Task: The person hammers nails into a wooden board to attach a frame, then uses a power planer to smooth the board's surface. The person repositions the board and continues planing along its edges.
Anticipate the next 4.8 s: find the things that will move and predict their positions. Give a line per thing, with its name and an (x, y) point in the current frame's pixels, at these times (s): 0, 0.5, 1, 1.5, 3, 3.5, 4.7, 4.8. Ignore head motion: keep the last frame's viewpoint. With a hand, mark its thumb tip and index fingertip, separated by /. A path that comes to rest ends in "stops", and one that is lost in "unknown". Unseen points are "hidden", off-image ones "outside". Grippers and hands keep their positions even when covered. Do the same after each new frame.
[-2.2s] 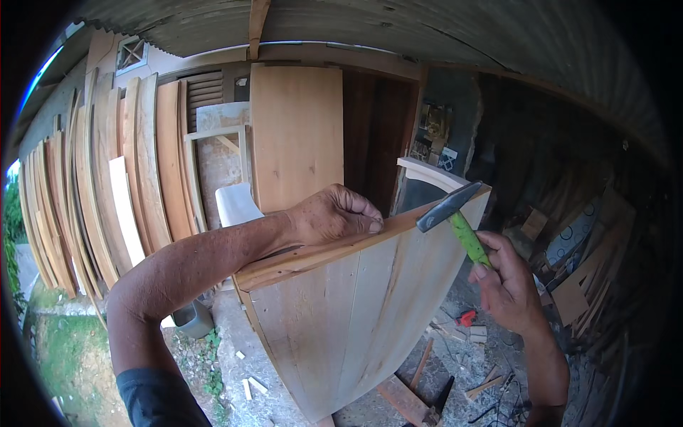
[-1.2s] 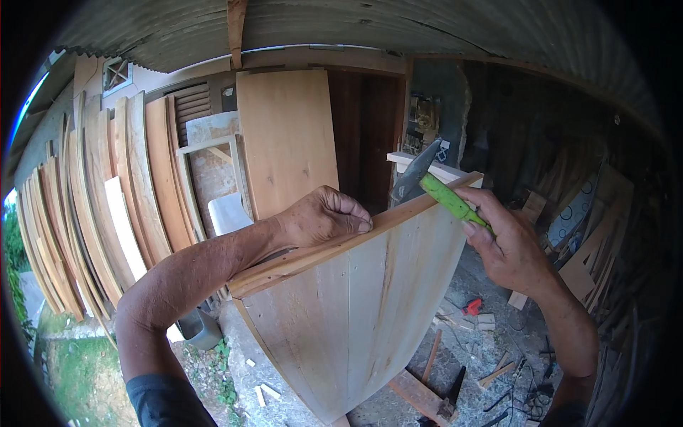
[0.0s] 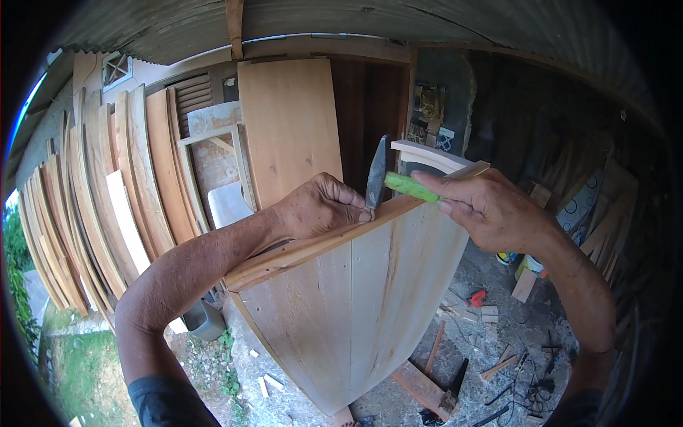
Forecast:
hammer with green handle: (402, 185) (401, 155) (403, 154) (400, 173) (401, 139) (399, 151) (401, 183) (402, 181)
left hand: (366, 219)/(370, 218) (364, 220)/(367, 219) (363, 221)/(366, 218) (369, 217)/(372, 217) (369, 218)/(368, 219) (353, 212)/(356, 212) (355, 243)/(365, 234) (354, 243)/(363, 235)
right hand: (448, 201)/(420, 174) (442, 186)/(418, 155) (445, 186)/(419, 153) (440, 197)/(418, 166) (446, 178)/(417, 148) (443, 166)/(414, 136) (444, 193)/(417, 164) (446, 193)/(418, 165)

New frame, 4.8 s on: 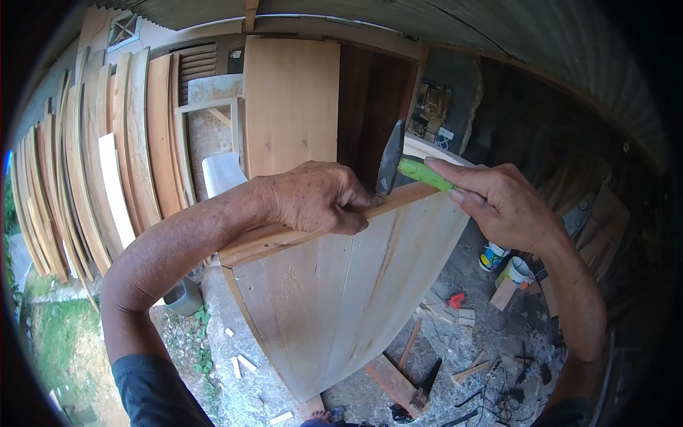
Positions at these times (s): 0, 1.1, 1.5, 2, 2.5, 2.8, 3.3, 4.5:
hammer with green handle: (415, 170) (440, 109) (414, 173) (440, 104) (418, 148) (411, 146) (481, 192) (386, 416)
left hand: (357, 227)/(366, 220) (363, 226)/(364, 224) (364, 224)/(371, 219) (360, 228)/(324, 224) (359, 228)/(321, 223) (353, 226)/(318, 223) (351, 231)/(334, 220) (336, 193)/(312, 200)
right hand: (458, 189)/(434, 156) (462, 172)/(437, 135) (465, 187)/(443, 153) (463, 165)/(443, 125) (455, 175)/(434, 142) (448, 180)/(429, 149) (473, 241)/(484, 201) (383, 418)/(386, 412)

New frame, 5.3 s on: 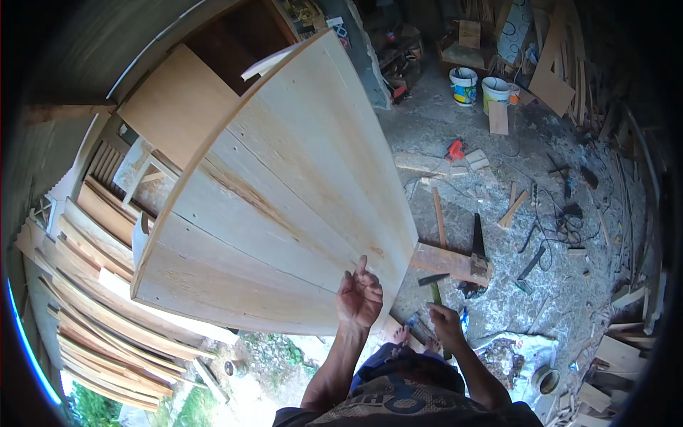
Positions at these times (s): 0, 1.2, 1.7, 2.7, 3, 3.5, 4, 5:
hammer with green handle: (435, 291) (373, 237) (380, 215) (385, 176) (380, 187) (387, 180) (382, 55) (329, 38)
left hand: (345, 270)/(364, 258) (341, 258)/(381, 240) (348, 248)/(376, 235) (349, 217)/(377, 192) (347, 222)/(374, 197) (395, 214)/(399, 213) (376, 241)/(379, 240) (280, 56)/(279, 58)
right hand: (432, 313)/(429, 306) (384, 275)/(376, 267) (377, 252)/(378, 249) (398, 210)/(389, 200) (397, 216)/(390, 210) (407, 206)/(399, 203) (379, 76)/(374, 60) (326, 55)/(322, 49)

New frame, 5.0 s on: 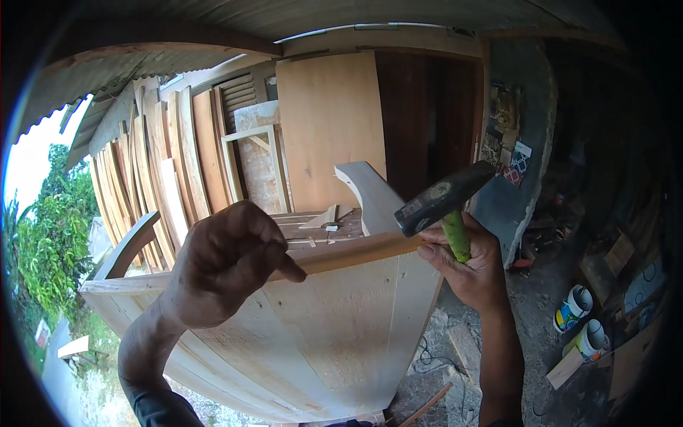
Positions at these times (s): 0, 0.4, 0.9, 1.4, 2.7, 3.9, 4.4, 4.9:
hammer with green handle: (452, 224) (469, 214) (466, 176) (441, 188) (393, 199) (388, 205) (384, 183) (386, 145)
small metal nail: hidden (372, 233) (362, 237) (350, 242) (353, 243) hidden hidden hidden
left hand: (275, 248)/(276, 247) (365, 237)/(365, 239) (353, 238)/(355, 235) (341, 244)/(343, 242) (344, 249)/(349, 248) (332, 268)/(350, 250) stops
right hand: (421, 249)/(423, 236) (433, 245)/(430, 234) (486, 212)/(468, 194) (483, 225)/(462, 195) (456, 224)/(421, 184) (449, 223)/(413, 183) (450, 213)/(410, 178) (450, 192)/(414, 150)

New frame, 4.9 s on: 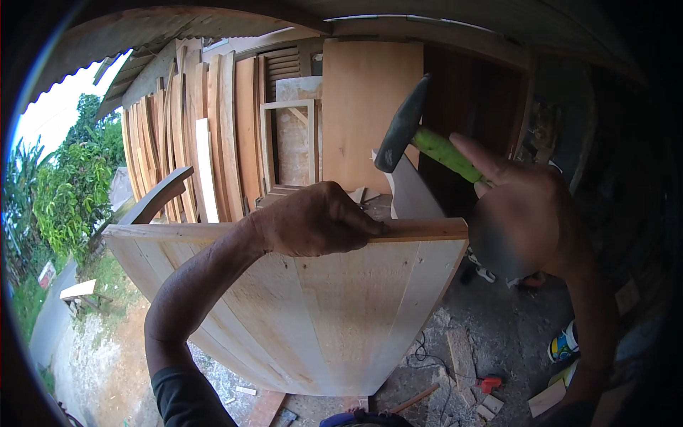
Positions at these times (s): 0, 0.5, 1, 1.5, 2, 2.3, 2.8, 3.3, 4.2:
hammer with green handle: (431, 144) (420, 185) (414, 188) (438, 135) (417, 185) (427, 174) (448, 371) (458, 403) outside
left hand: (365, 243)/(382, 233) (354, 214)/(367, 208) (354, 215)/(369, 212) (353, 214)/(367, 212) (356, 212)/(369, 210) (354, 209)/(367, 207) (409, 364)/(422, 366) (430, 374)/(446, 383) (437, 401)/(433, 399)
right hand: (480, 197)/(455, 154) (475, 197)/(446, 167) (470, 203)/(443, 163) (466, 195)/(443, 159) (464, 219)/(437, 190) (483, 223)/(461, 176) (433, 373)/(431, 365) (443, 398)/(437, 399) outside

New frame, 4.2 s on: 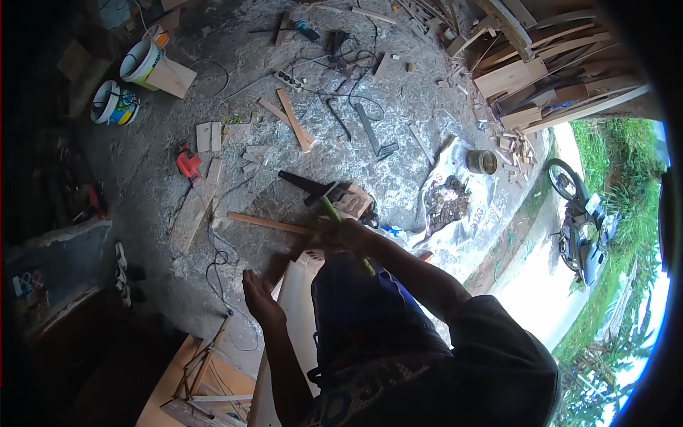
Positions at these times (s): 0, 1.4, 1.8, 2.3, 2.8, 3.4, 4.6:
hammer with green handle: (332, 211) (366, 169) (366, 169) (366, 169) (366, 169) (366, 169) hidden
wooden plank board with attached frame: (288, 336) (288, 336) (288, 336) outside outside outside (342, 425)
left hand: (244, 281)/(246, 272) (352, 300)/(336, 302) (381, 344)/(386, 339) (474, 415)/(467, 406) (452, 423)/(435, 419) (428, 426)/(414, 420) (409, 335)/(394, 333)
right hand: (325, 239)/(322, 240) (395, 193)/(391, 186) (292, 241)/(290, 239) (259, 364)/(262, 363) (240, 355)/(259, 358) (240, 348)/(255, 350) outside

